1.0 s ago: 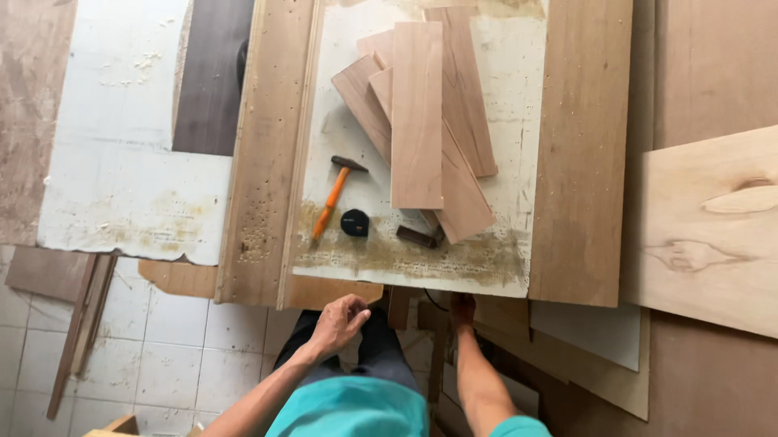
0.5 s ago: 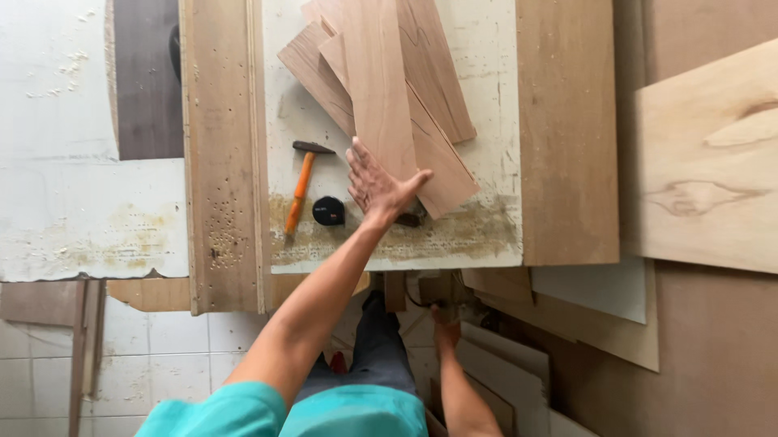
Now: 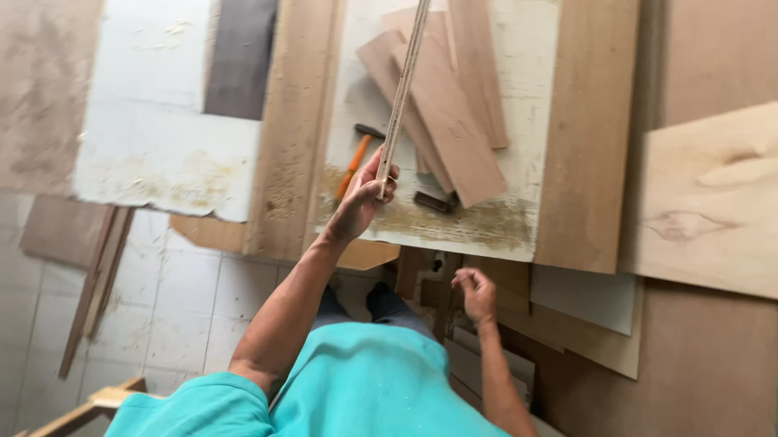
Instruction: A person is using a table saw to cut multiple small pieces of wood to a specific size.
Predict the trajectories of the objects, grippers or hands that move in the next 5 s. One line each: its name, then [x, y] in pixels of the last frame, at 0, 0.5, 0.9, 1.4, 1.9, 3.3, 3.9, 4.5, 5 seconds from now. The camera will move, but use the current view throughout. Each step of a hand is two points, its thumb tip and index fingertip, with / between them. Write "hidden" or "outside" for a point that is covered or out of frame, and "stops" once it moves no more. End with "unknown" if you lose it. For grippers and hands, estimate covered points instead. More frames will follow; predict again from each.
plywood board with pencil mark: [405, 85] [314, 130] [312, 122] [281, 195] [317, 178] [371, 129] [383, 137] [353, 140] [219, 167]
stack of plywood boards: [440, 115] [440, 115] [440, 115] [440, 115] [440, 115] [418, 109] [409, 99] [383, 120] [257, 148]
left hand: [384, 193]/[393, 150] [183, 274]/[285, 241] [159, 277]/[166, 245] [187, 270]/[185, 269] [257, 256]/[255, 249] [384, 180]/[367, 163] [377, 144]/[374, 157] [363, 171]/[343, 153] [198, 182]/[240, 160]
right hand: [461, 276]/[458, 278] [332, 168]/[334, 144] [313, 180]/[325, 157] [277, 222]/[292, 203] [316, 196]/[325, 178] [406, 148]/[428, 141] [394, 148]/[412, 130] [385, 205]/[398, 181] [283, 200]/[290, 200]

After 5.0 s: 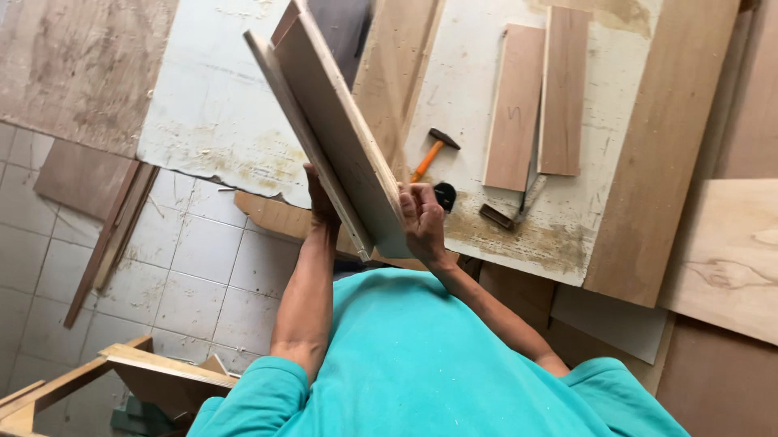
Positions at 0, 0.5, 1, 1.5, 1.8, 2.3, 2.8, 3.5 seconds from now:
plywood board with pencil mark: [309, 148] [166, 151] [105, 123] [164, 127] [165, 118] [146, 121] [91, 117] [148, 92]
stack of plywood boards: [348, 134] [212, 145] [149, 127] [181, 129] [180, 126] [164, 127] [163, 123] [181, 120]
thin wood strip: hidden [385, 117] [398, 169] stops
left hand: [306, 166]/[342, 147] [197, 165]/[234, 155] [101, 142]/[149, 134] [181, 133]/[189, 129] [178, 130]/[179, 121] [177, 148]/[170, 146] [126, 151]/[144, 148] [186, 149]/[143, 127]
right hand: [404, 200]/[406, 200] [368, 197]/[372, 189] [168, 184]/[200, 149] [198, 156]/[215, 138] [199, 163]/[210, 141] [190, 161]/[205, 152] [187, 174]/[206, 156] [236, 150]/[242, 147]

